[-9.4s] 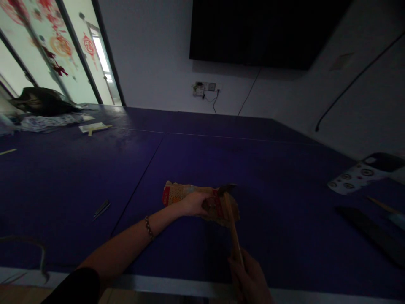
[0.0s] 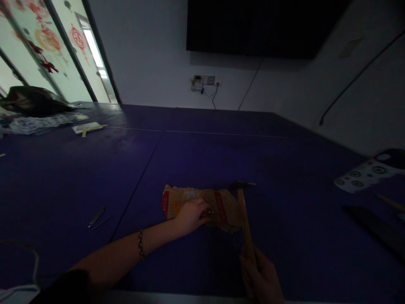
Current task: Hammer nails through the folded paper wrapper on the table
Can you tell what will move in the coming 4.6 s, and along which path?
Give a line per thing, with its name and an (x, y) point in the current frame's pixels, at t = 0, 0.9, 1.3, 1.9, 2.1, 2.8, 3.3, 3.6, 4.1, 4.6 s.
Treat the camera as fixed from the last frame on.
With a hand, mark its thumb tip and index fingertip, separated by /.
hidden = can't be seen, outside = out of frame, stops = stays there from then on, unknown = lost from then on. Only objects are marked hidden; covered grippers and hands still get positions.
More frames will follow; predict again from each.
wooden-handled hammer: (245, 220) (246, 218) (246, 218) (239, 221) (237, 222) (235, 224) (234, 223) (234, 224) (235, 223) (237, 222)
thin metal nail: (103, 222) hidden hidden (203, 203) (207, 209) (208, 213) stops
left hand: (209, 221)/(210, 212) (101, 239)/(115, 222) (116, 223)/(126, 221) (200, 202)/(200, 203) (205, 207)/(204, 208) (207, 215)/(210, 215) stops

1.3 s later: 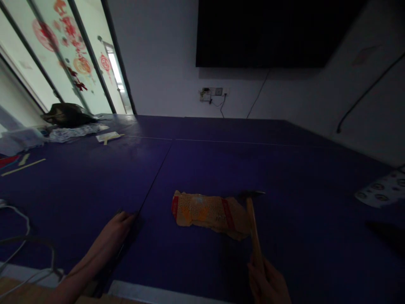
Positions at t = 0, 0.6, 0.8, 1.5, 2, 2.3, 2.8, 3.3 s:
wooden-handled hammer: (254, 226) (247, 229) (244, 230) (243, 231) (242, 231) (242, 232) (243, 231) (245, 231)
thin metal nail: hidden (211, 209) (215, 215) (215, 219) stops
left hand: (131, 223)/(139, 221) (208, 208)/(207, 209) (212, 213)/(211, 214) (215, 221)/(217, 222) stops
right hand: (248, 261)/(248, 258) (243, 261)/(244, 265) (242, 262)/(241, 261) (241, 265)/(238, 265) (241, 268)/(238, 261) (241, 269)/(237, 266) stops

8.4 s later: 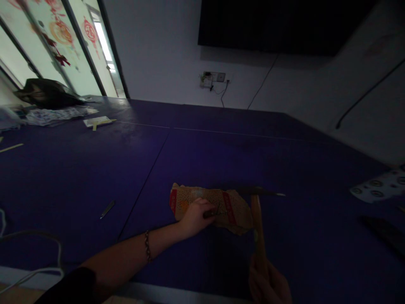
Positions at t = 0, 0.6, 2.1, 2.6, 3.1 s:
left hand: (214, 218)/(218, 211) (215, 216)/(216, 215) (215, 217)/(217, 218) (213, 220)/(216, 208) (210, 214)/(213, 197)

